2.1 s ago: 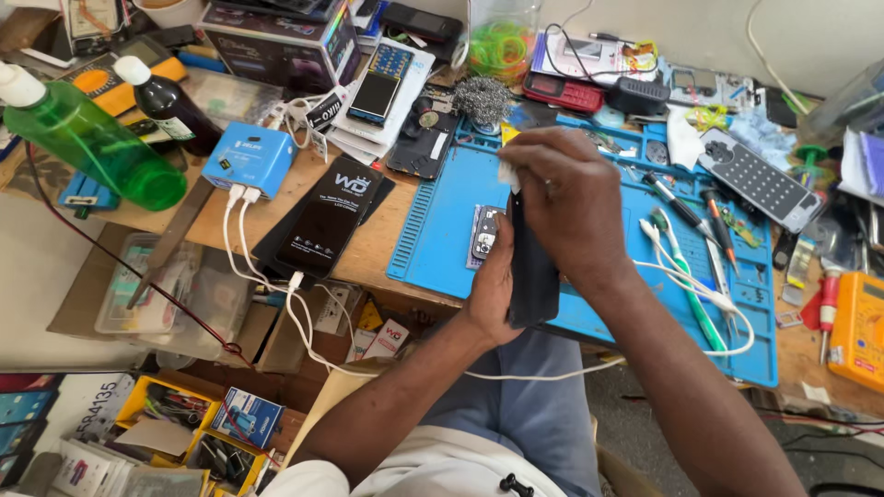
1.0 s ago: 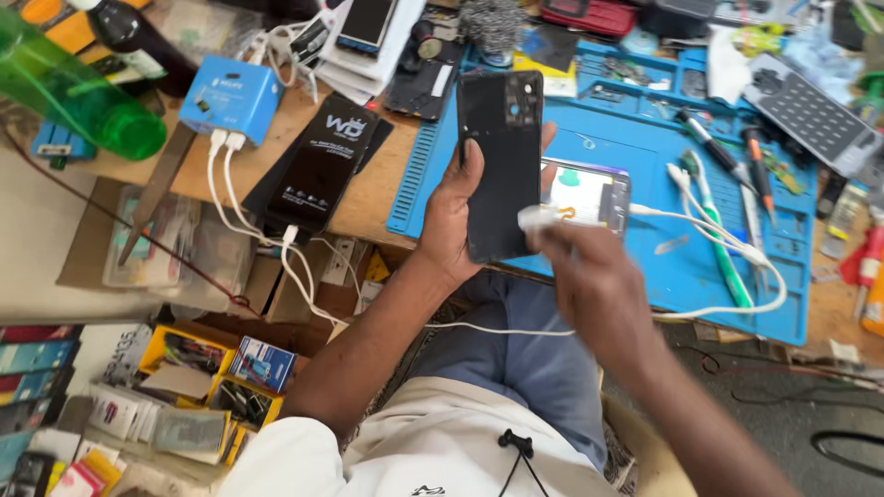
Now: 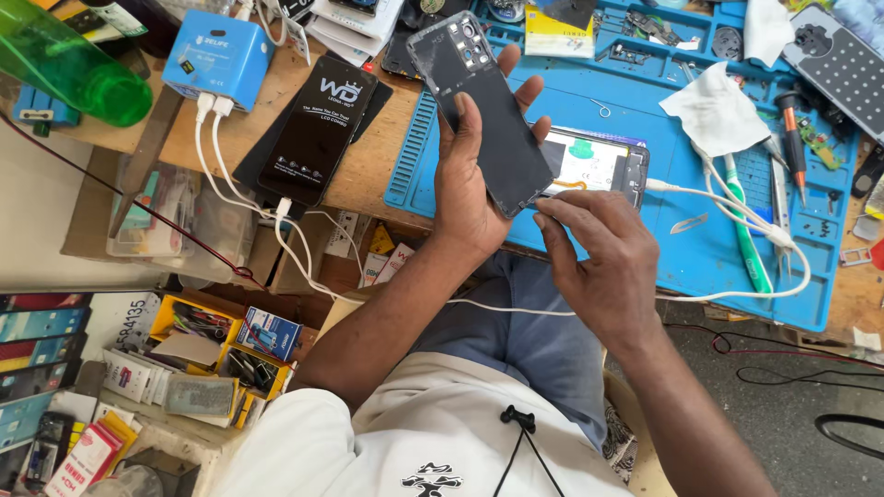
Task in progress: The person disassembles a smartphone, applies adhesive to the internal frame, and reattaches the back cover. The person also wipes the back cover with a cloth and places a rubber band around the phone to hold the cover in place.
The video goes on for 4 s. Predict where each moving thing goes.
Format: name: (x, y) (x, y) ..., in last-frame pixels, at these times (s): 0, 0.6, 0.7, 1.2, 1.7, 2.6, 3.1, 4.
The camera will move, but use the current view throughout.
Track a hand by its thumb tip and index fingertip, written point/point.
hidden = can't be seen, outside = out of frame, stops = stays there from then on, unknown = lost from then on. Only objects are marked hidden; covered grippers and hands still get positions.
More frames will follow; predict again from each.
black phone back cover: (483, 113) (445, 130) (461, 135) (488, 207) (506, 239) (527, 263) (642, 69) (594, 86)
black and white adhesive tube: (294, 7) (294, 7) (294, 7) (294, 7) (294, 7) (297, 7) (299, 7) (482, 230)
left hand: (457, 99)/(483, 62) (428, 126)/(452, 67) (440, 154)/(457, 88) (399, 181)/(423, 195) (433, 204)/(452, 205) (512, 168)/(472, 185) (240, 9)/outside (467, 259)/(465, 256)
right hand: (543, 221)/(542, 203) (535, 241)/(541, 218) (549, 239)/(543, 223) (545, 279)/(545, 293) (560, 303)/(561, 269) (594, 293)/(591, 281) (700, 45)/(694, 49) (484, 294)/(497, 233)

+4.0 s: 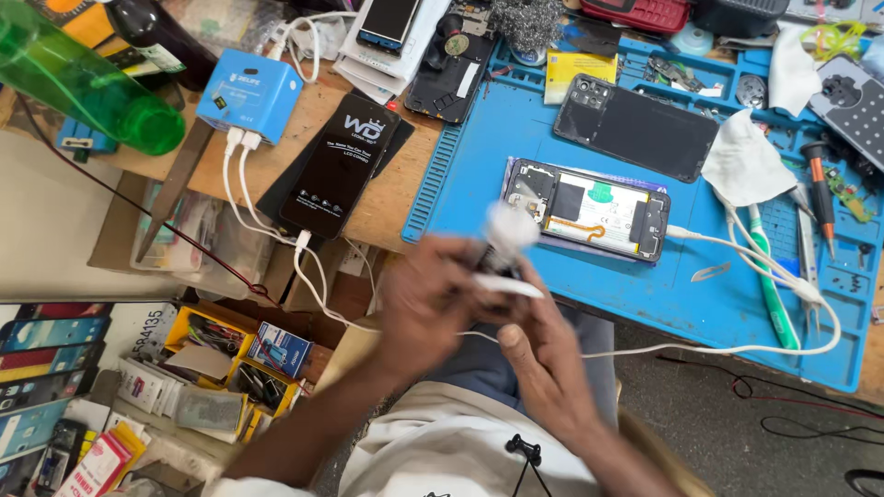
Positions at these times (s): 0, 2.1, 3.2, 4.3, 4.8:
black and white adhesive tube: (506, 255) (438, 109) stops
metal tweezers: (807, 255) hidden (619, 166) (596, 242) (597, 182)
left hand: (490, 286)/(489, 284) (506, 243)/(512, 133) (519, 252)/(500, 108) (518, 250)/(492, 111) (517, 247)/(505, 118)

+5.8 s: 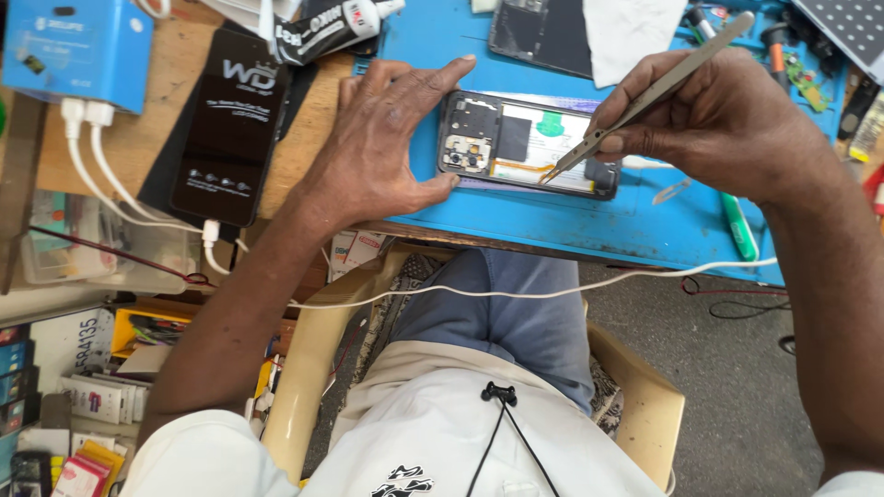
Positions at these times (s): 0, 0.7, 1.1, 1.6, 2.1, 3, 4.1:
metal tweezers: (646, 98) (697, 87) (743, 72) (647, 116) (553, 107) (573, 123) (735, 185)
left hand: (445, 183)/(465, 60) (443, 184)/(464, 93) (441, 187)/(463, 93) (454, 189)/(449, 40) (458, 192)/(439, 22) (454, 182)/(436, 10) (457, 179)/(477, 75)
right hand: (613, 144)/(603, 126) (664, 144)/(645, 131) (681, 120)/(684, 92) (584, 105)/(608, 89) (506, 99)/(511, 77) (531, 111)/(532, 93) (688, 165)/(699, 151)

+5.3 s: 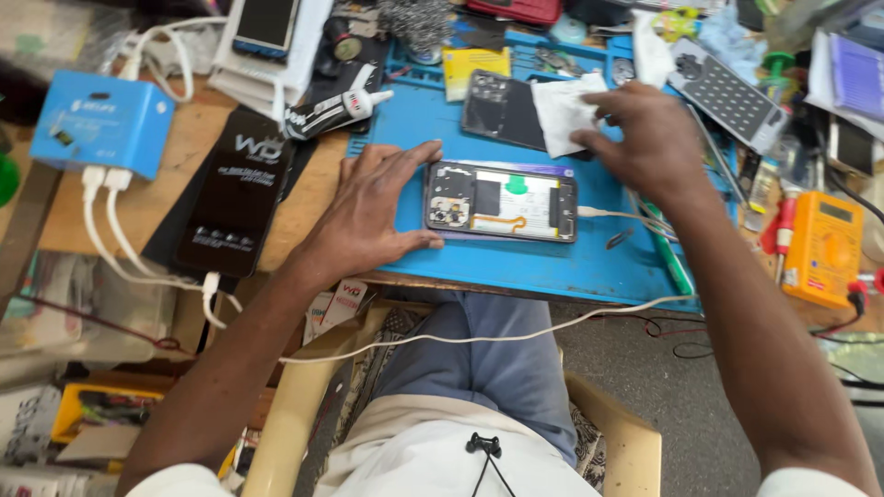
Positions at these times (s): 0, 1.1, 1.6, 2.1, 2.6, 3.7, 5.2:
white wiping cloth: (568, 113) (631, 82) (477, 172) (504, 162) (588, 193) (610, 237) (407, 216)
opened smartphone with exposed battery: (500, 202) (500, 202) (517, 210) (508, 213) (503, 205) (504, 196) (486, 190)
left hand: (438, 253)/(433, 144) (445, 251)/(441, 136) (445, 241)/(427, 124) (465, 251)/(459, 123) (464, 245)/(448, 129) (450, 251)/(446, 141) (433, 253)/(411, 130)
right hand: (586, 132)/(592, 104) (651, 70)/(654, 54) (468, 163)/(469, 148) (496, 148)/(489, 134) (604, 184)/(602, 177) (636, 245)/(614, 220) (444, 213)/(416, 211)

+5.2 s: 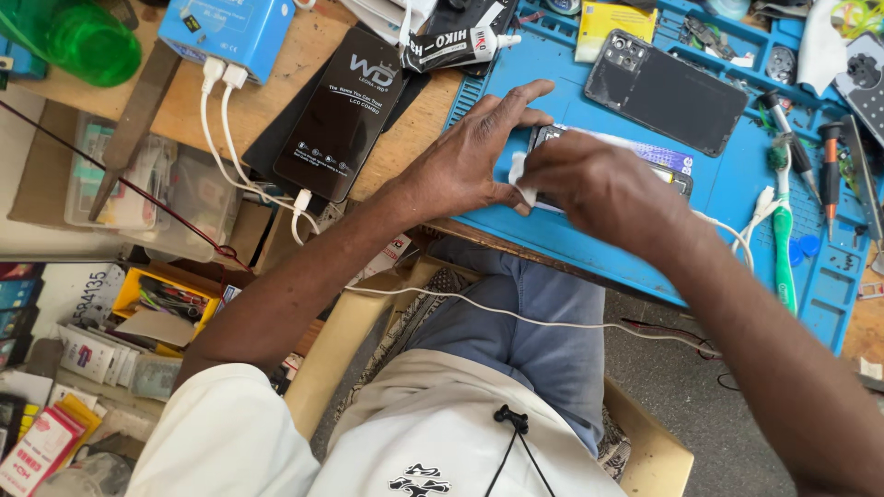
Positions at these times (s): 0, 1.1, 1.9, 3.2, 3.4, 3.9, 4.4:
white wiping cloth: (522, 175) (750, 59) stops
black and white adhesive tube: (453, 48) (483, 5) (539, 312) (590, 342) (590, 341) (593, 332) (696, 227)
opened smartphone with exposed battery: (610, 168) (592, 184) stops
left hand: (527, 221)/(548, 86) (462, 46)/(492, 5) (512, 324)/(520, 281) (562, 370)/(573, 329) (547, 347)/(548, 328) (533, 319)/(528, 305) (500, 171)/(504, 80)
right hand: (554, 182)/(527, 174) (837, 75)/(843, 25) (542, 332)/(552, 298) (574, 353)/(592, 308) (581, 350)/(594, 309) (591, 341)/(596, 310) (699, 232)/(703, 204)

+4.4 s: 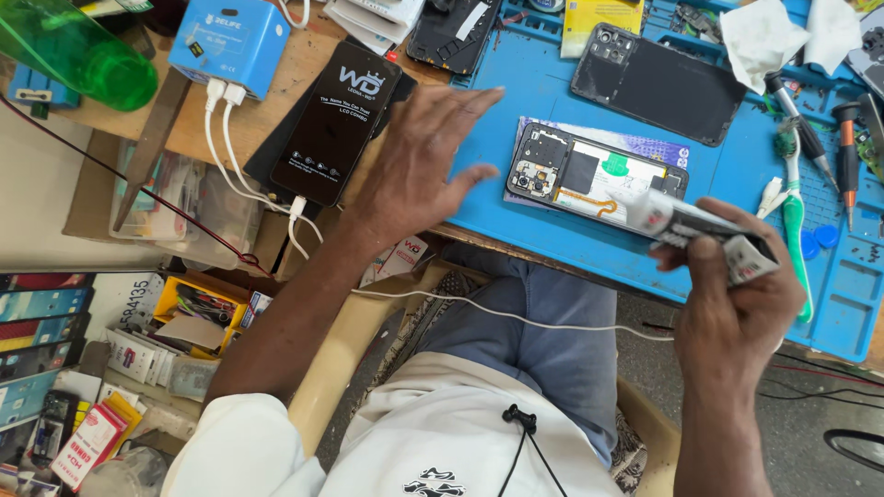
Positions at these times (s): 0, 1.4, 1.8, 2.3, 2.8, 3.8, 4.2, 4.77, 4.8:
black and white adhesive tube: (695, 232) (582, 146) (580, 147) (576, 148) (570, 154) (565, 178) (555, 186) (548, 199) (548, 198)
left hand: (494, 180)/(491, 91) (518, 217)/(514, 77) (519, 217)/(514, 78) (520, 218)/(512, 79) (520, 218)/(512, 78) (517, 217)/(507, 81) (516, 217)/(506, 83) (511, 211)/(511, 89) (510, 210)/(511, 89)
right hand: (696, 237)/(700, 208) (582, 150)/(593, 129) (582, 151)/(591, 130) (581, 154)/(586, 134) (578, 161)/(582, 136) (567, 186)/(567, 154) (560, 198)/(561, 169) (561, 214)/(558, 184) (561, 215)/(558, 185)

